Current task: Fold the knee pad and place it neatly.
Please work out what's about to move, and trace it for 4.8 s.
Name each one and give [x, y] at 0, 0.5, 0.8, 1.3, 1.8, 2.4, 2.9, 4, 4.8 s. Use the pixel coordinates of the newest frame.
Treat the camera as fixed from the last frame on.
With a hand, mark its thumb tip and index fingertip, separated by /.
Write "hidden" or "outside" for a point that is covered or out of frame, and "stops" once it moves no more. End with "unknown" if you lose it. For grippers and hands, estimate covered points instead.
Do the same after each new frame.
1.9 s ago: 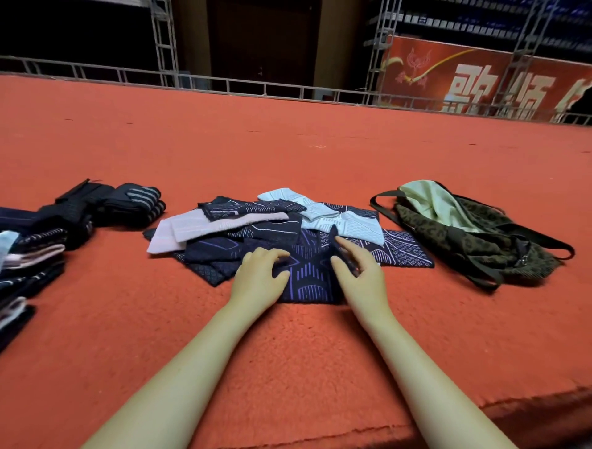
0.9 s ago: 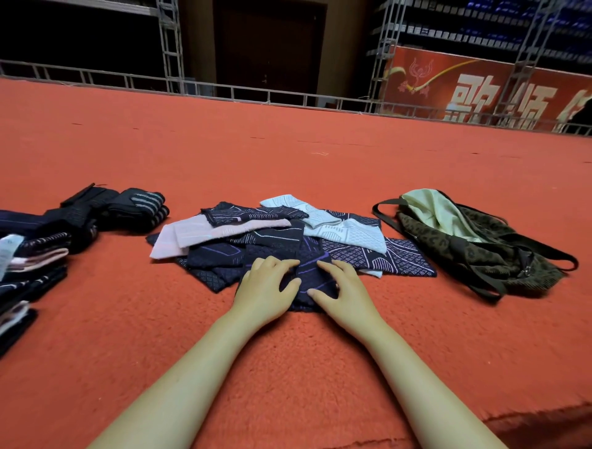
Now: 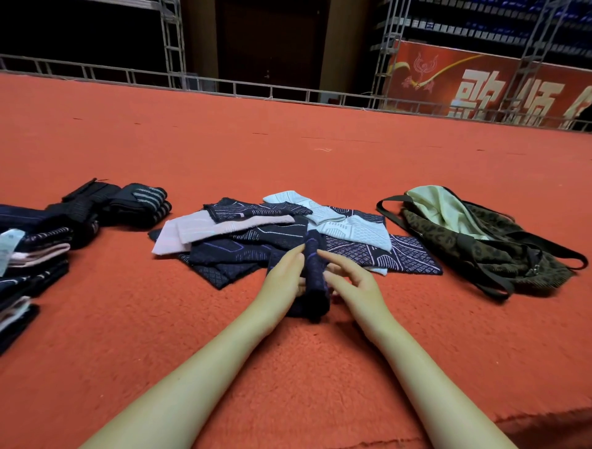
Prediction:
navy knee pad with purple pattern: [310, 282] [294, 289] [295, 291] [305, 301] [131, 264] outside outside stops
black knee pad with pink lattice pattern: [254, 209] [254, 209] [254, 209] [254, 209] [254, 209] [254, 209] [254, 209] [275, 204] [252, 266]
left hand: [303, 254]/[318, 244] [283, 262]/[269, 232] [280, 263]/[272, 238] [292, 278]/[287, 244] [65, 245]/[75, 203] outside [72, 268]/[85, 252] [260, 190]/[268, 186] [204, 235]/[210, 226]
right hand: [324, 275]/[315, 252] [303, 288]/[307, 257] [299, 281]/[310, 260] [317, 301]/[306, 266] [139, 288]/[143, 275] outside [207, 266]/[209, 252] [293, 233]/[310, 209] [300, 242]/[307, 225]

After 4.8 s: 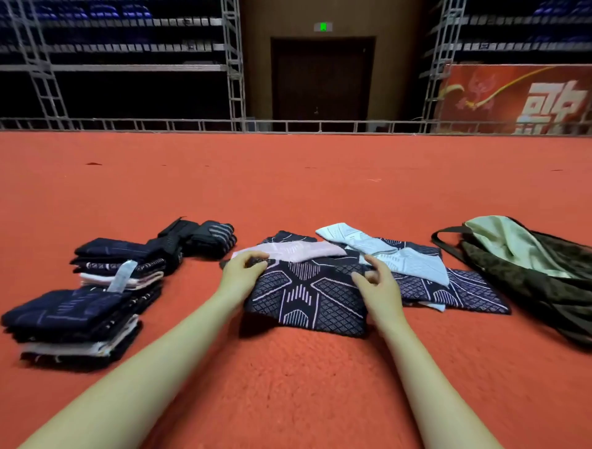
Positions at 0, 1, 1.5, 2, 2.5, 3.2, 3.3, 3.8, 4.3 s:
black knee pad with pink lattice pattern: [307, 296] [295, 310] [310, 307] [310, 305] [306, 300] [304, 307] [305, 305] [298, 310] [289, 297]
left hand: [265, 266]/[270, 258] [280, 290]/[290, 278] [299, 294]/[297, 271] [298, 299]/[296, 273] [292, 281]/[301, 269] [278, 281]/[286, 257] [276, 285]/[284, 264] [284, 273]/[283, 254] [265, 278]/[269, 261]
right hand: [352, 275]/[358, 257] [303, 303]/[295, 293] [321, 290]/[324, 276] [317, 293]/[323, 269] [309, 288]/[303, 273] [303, 294]/[310, 273] [302, 299]/[311, 274] [295, 310]/[299, 267] [302, 313]/[299, 293]

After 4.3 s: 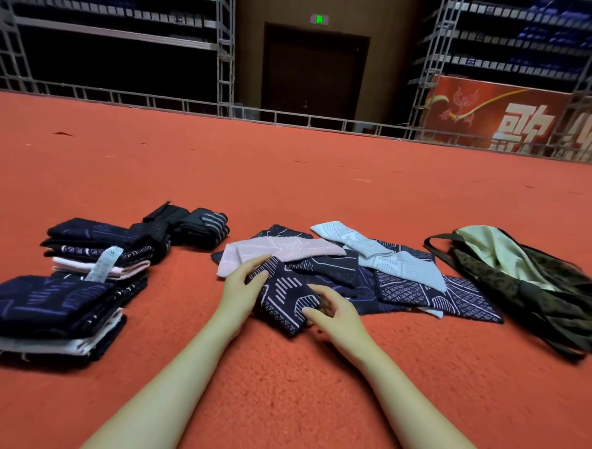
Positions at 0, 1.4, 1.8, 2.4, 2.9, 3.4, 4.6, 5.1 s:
black knee pad with pink lattice pattern: [285, 294] [72, 292] stops
pink knee pad: [289, 248] [289, 248] [282, 250] [286, 249] [284, 252] [300, 294] stops
left hand: [266, 273]/[271, 256] [117, 272]/[126, 273] [251, 268]/[256, 249] [252, 259]/[261, 253] [245, 223]/[246, 218] [257, 254]/[260, 250] [286, 272]/[296, 259] [298, 290]/[300, 267]
right hand: [305, 313]/[302, 292] [257, 266]/[257, 259] [301, 267]/[300, 253] [303, 264]/[303, 251] [328, 270]/[326, 262] [348, 285]/[354, 267] [323, 301]/[311, 290] [318, 305]/[319, 273]

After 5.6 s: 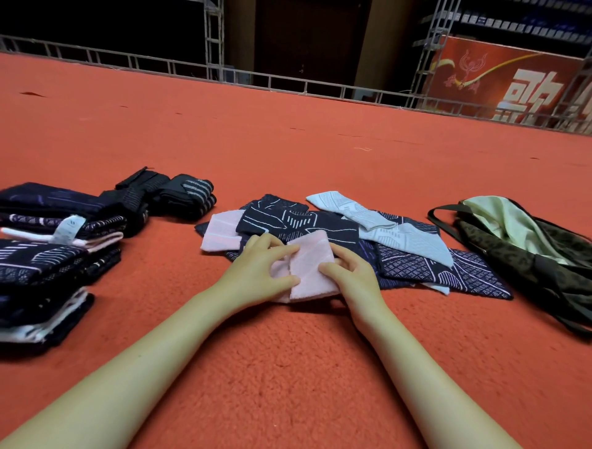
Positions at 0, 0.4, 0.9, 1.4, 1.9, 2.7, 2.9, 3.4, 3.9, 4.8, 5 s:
pink knee pad: [305, 269] [297, 271] [300, 267] [299, 283] [102, 201] [63, 254] [72, 251] [28, 251] stops
black knee pad with pale line pattern: [298, 222] [298, 222] [298, 222] [298, 222] [298, 222] [298, 222] [298, 222] [298, 222] [300, 223] [307, 236] [309, 233]
left hand: [301, 280]/[301, 246] [290, 235]/[305, 244] [278, 253]/[292, 224] [276, 265]/[293, 239] outside/[12, 140] outside outside/[8, 242] [175, 231]/[195, 221] [261, 242]/[258, 222] [258, 235]/[267, 227] [258, 224]/[270, 214]
right hand: [322, 269]/[313, 248] [303, 268]/[295, 241] [306, 269]/[305, 246] [303, 283]/[306, 254] [84, 204]/[120, 190] [0, 259]/[35, 234] [54, 234]/[70, 216] [304, 252]/[303, 237] [334, 260]/[338, 237] [350, 227]/[344, 221] [362, 221]/[358, 210]

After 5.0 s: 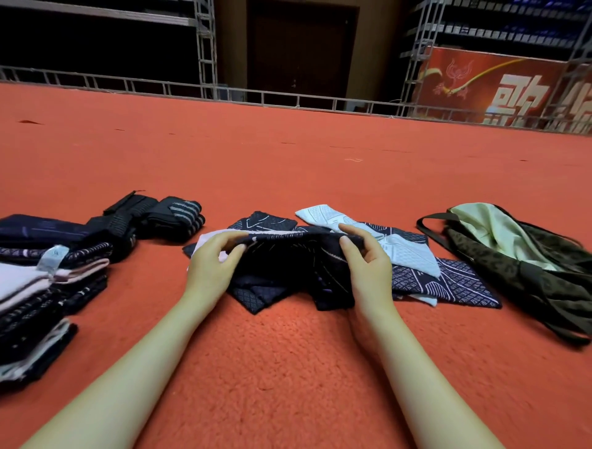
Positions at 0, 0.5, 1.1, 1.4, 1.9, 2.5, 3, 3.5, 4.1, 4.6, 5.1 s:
black knee pad with pale line pattern: [291, 252] [293, 291] [283, 280] [294, 283] [290, 283] [293, 282] [296, 281] [284, 277] [262, 268] [177, 281] [160, 285]
navy knee pad with purple pattern: [275, 251] [275, 251] [275, 251] [275, 251] [275, 251] [275, 251] [275, 251] [275, 251] [275, 251] [275, 251] [261, 265]
left hand: [243, 245]/[253, 235] [248, 266]/[250, 244] [231, 255]/[229, 240] [272, 276]/[277, 264] [270, 266]/[276, 251] [282, 278]/[282, 252] [289, 271]/[295, 251] [272, 262]/[268, 236] [237, 257]/[236, 229] [149, 284]/[131, 257] [221, 265]/[226, 252]
right hand: [342, 239]/[337, 228] [343, 268]/[351, 249] [337, 272]/[339, 253] [331, 257]/[331, 237] [302, 281]/[306, 256] [306, 269]/[311, 253] [303, 259]/[297, 246] [278, 283]/[289, 261] [284, 284]/[290, 259] [311, 291]/[312, 267] [312, 285]/[308, 267]

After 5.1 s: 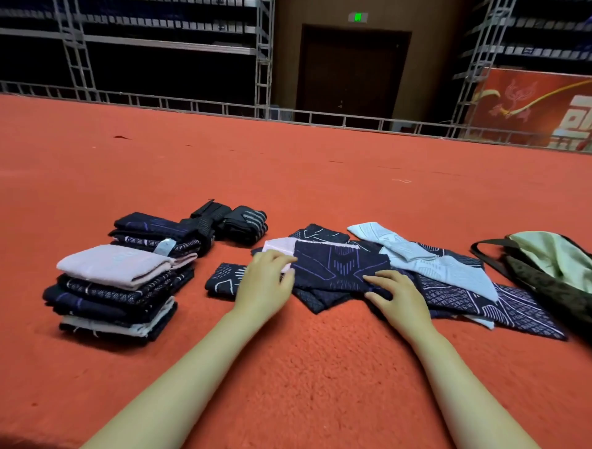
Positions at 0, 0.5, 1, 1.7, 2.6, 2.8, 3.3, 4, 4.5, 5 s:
navy knee pad with purple pattern: [338, 268] [349, 259] [362, 272] [359, 293] [350, 287] [355, 289] [380, 285] [352, 287] [353, 283] [319, 264]
left hand: [290, 267]/[293, 257] [305, 270]/[316, 257] [303, 242]/[306, 232] [314, 272]/[316, 256] [339, 286]/[339, 255] [339, 288]/[338, 256] [361, 299]/[362, 279] [327, 285]/[343, 262] [330, 274]/[321, 237] [298, 244]/[300, 226]
right hand: [366, 295]/[362, 278] [381, 264]/[376, 254] [398, 257]/[400, 249] [386, 287]/[390, 260] [353, 293]/[358, 270] [357, 284]/[362, 266] [378, 269]/[384, 250] [350, 290]/[354, 265] [351, 281]/[351, 257] [336, 287]/[335, 269]

